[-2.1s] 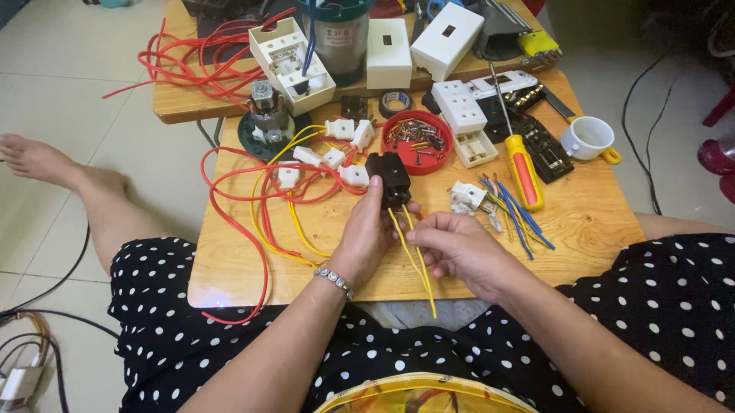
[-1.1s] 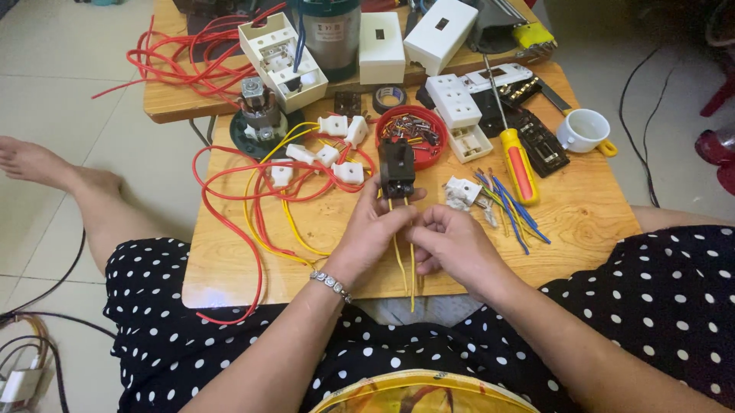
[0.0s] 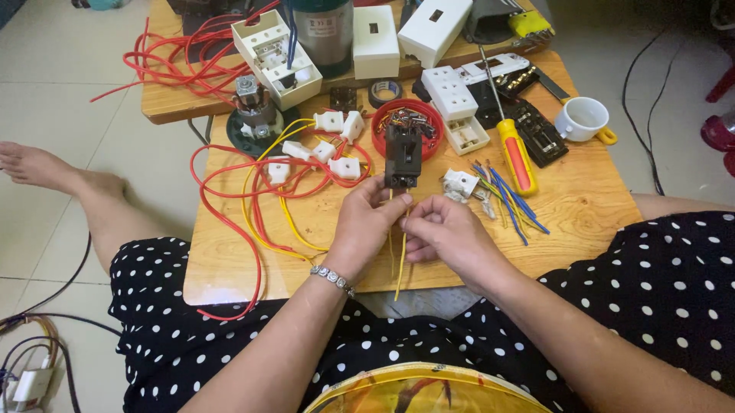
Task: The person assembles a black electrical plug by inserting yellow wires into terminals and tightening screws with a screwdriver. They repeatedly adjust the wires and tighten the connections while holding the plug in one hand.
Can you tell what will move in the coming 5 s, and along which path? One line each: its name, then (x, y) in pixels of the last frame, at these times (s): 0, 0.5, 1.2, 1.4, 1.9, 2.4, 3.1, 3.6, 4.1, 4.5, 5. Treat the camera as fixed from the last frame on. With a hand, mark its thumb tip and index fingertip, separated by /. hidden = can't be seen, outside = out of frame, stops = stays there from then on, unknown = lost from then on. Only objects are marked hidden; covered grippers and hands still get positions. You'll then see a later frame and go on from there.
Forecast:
black electrical plug block: (403, 155) (379, 153) (373, 170) (375, 176) (373, 177) (375, 176) (377, 181) stops
large yellow and red screwdriver: (506, 128) (506, 128) (516, 128) (513, 150) (505, 238) (500, 232) (490, 242) (488, 238) stops
longer yellow wire piece: (404, 245) (379, 241) (349, 233) hidden hidden hidden hidden hidden hidden hidden hidden
shorter yellow wire piece: (390, 239) (367, 235) hidden hidden hidden hidden hidden hidden hidden hidden hidden
left hand: (407, 201)/(397, 177) (388, 197)/(377, 176) (359, 210)/(359, 199) (354, 211)/(356, 200) (359, 214)/(357, 198) (356, 210)/(357, 197) (349, 203)/(347, 197) (354, 204)/(346, 201) stops
right hand: (403, 223)/(410, 222) (447, 184)/(456, 178) (528, 148)/(533, 146) (534, 174)/(520, 174) (540, 259)/(528, 241) (533, 259)/(529, 231) (514, 275)/(516, 242) (515, 259)/(517, 244) (512, 266)/(513, 238) (517, 242)/(508, 242) (522, 247)/(515, 235)

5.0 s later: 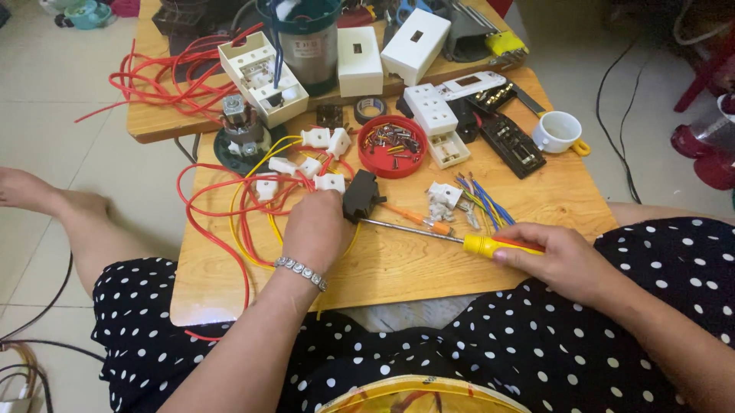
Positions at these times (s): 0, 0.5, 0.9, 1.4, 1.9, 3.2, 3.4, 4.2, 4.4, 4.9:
right hand: (503, 256)/(497, 244) (497, 259)/(493, 247) (500, 268)/(496, 246) (498, 272)/(494, 247) (492, 268)/(489, 238) (492, 260)/(486, 246) (494, 252)/(491, 258) (491, 274)/(485, 253) (493, 254)/(486, 260) (495, 259)/(487, 243)

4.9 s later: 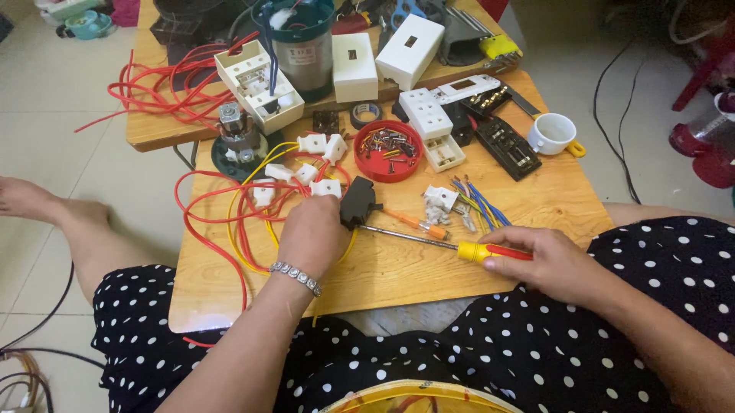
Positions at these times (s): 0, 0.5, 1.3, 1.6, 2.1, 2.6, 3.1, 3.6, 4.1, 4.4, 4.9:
large yellow and red screwdriver: (466, 250) (466, 250) (467, 254) (465, 254) (466, 253) (464, 260) (469, 254) (470, 259) (471, 263) (475, 263) (478, 262)
left hand: (336, 223)/(331, 221) (334, 224)/(330, 222) (335, 224)/(331, 223) (334, 224)/(330, 222) (336, 225)/(332, 224) (333, 227)/(330, 223) (333, 234)/(333, 225) (335, 235)/(334, 223) (342, 230)/(342, 225) (337, 237)/(334, 242) (342, 237)/(335, 240)
right hand: (491, 262)/(484, 247) (491, 270)/(477, 245) (487, 246)/(486, 270) (490, 278)/(480, 253) (488, 258)/(477, 260) (493, 286)/(485, 256) (505, 269)/(486, 249) (504, 265)/(485, 254) (499, 286)/(484, 259) (504, 287)/(488, 260) (511, 283)/(498, 262)

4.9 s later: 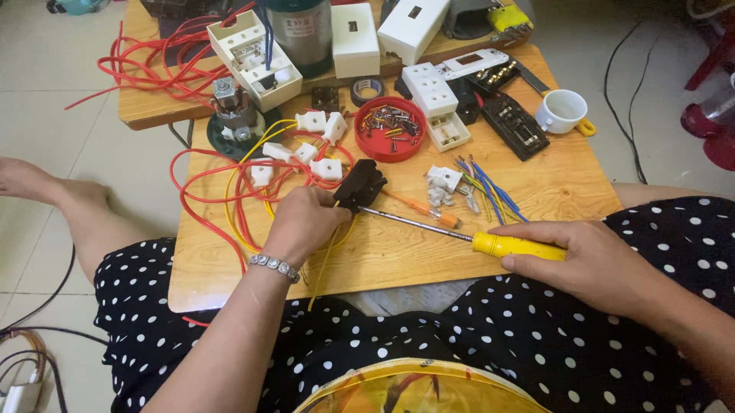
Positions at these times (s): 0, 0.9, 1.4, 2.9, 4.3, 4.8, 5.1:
black electrical plug block: (359, 185) (362, 186) (362, 189) (361, 183) (318, 159) (333, 165) (346, 169)
large yellow and red screwdriver: (481, 242) (475, 246) (474, 248) (476, 244) (473, 221) stops
left hand: (343, 217)/(335, 219) (336, 213)/(331, 209) (336, 215)/(332, 213) (355, 168)/(368, 191) (290, 136)/(335, 161) (312, 141)/(350, 165) (332, 145)/(356, 176)
right hand: (515, 263)/(502, 242) (502, 275)/(489, 237) (500, 252)/(481, 265) (499, 268)/(484, 236) (497, 243)/(480, 204) stops

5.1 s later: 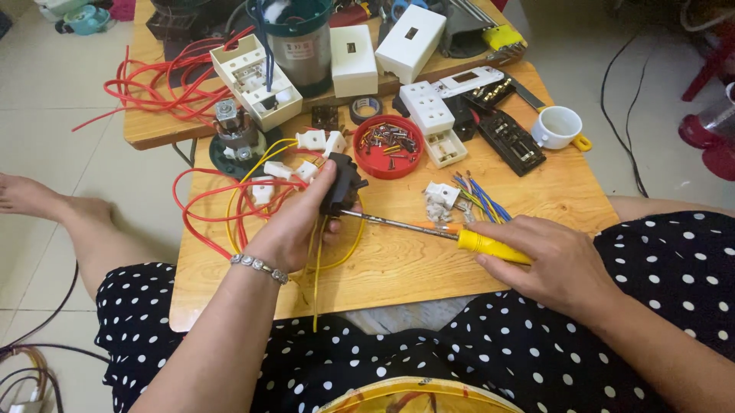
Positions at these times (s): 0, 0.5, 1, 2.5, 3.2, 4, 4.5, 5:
black electrical plug block: (342, 185) (350, 189) (353, 187) (310, 167) (321, 167) (338, 176) (338, 176) (327, 182)
large yellow and red screwdriver: (467, 239) (466, 252) (468, 252) (536, 167) (492, 166) (486, 171) (486, 171) (500, 164)
longer yellow wire piece: (318, 273) (312, 276) (317, 276) (334, 243) (371, 229) (365, 215) (387, 259) (345, 269)
shorter yellow wire piece: (309, 258) hidden hidden (322, 242) (355, 231) (364, 251) (358, 254) (323, 262)
left hand: (328, 162)/(353, 191) (337, 171)/(355, 200) (340, 170)/(357, 200) (283, 150)/(330, 167) (284, 163)/(346, 152) (303, 171)/(367, 185) (300, 166)/(356, 178) (300, 160)/(345, 184)
right hand: (492, 259)/(474, 223) (487, 272)/(472, 245) (487, 262)/(474, 253) (553, 178)/(540, 177) (481, 189)/(508, 155) (355, 247)/(366, 246) (386, 218)/(392, 211) (495, 184)/(515, 178)

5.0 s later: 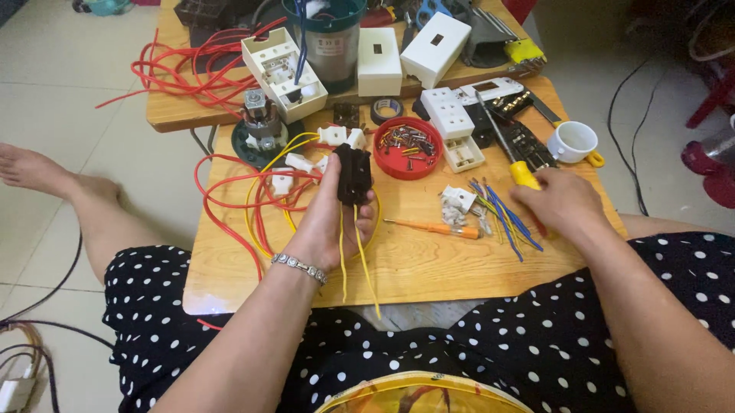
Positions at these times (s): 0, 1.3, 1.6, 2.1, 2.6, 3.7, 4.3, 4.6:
black electrical plug block: (353, 174) (345, 194) (346, 195) (349, 196) (349, 199) (356, 202) stops
large yellow and red screwdriver: (520, 171) (468, 242) (473, 239) (468, 255) (465, 262) stops
longer yellow wire piece: (363, 262) (318, 278) (308, 280) (308, 286) (298, 309) (306, 310) (308, 314) (308, 316)
shorter yellow wire piece: (342, 252) (300, 263) (291, 274) (294, 288) hidden hidden hidden hidden
left hand: (329, 150)/(369, 177) (326, 162)/(366, 197) (335, 171)/(351, 203) (338, 176)/(345, 203) (349, 183)/(344, 205) (350, 190)/(343, 198) (348, 192)/(347, 204) (346, 192)/(344, 207)
right hand: (512, 191)/(531, 188) (496, 266)/(482, 241) (501, 264)/(489, 234) (490, 284)/(479, 247) (482, 290)/(473, 253) (490, 283)/(476, 272) stops

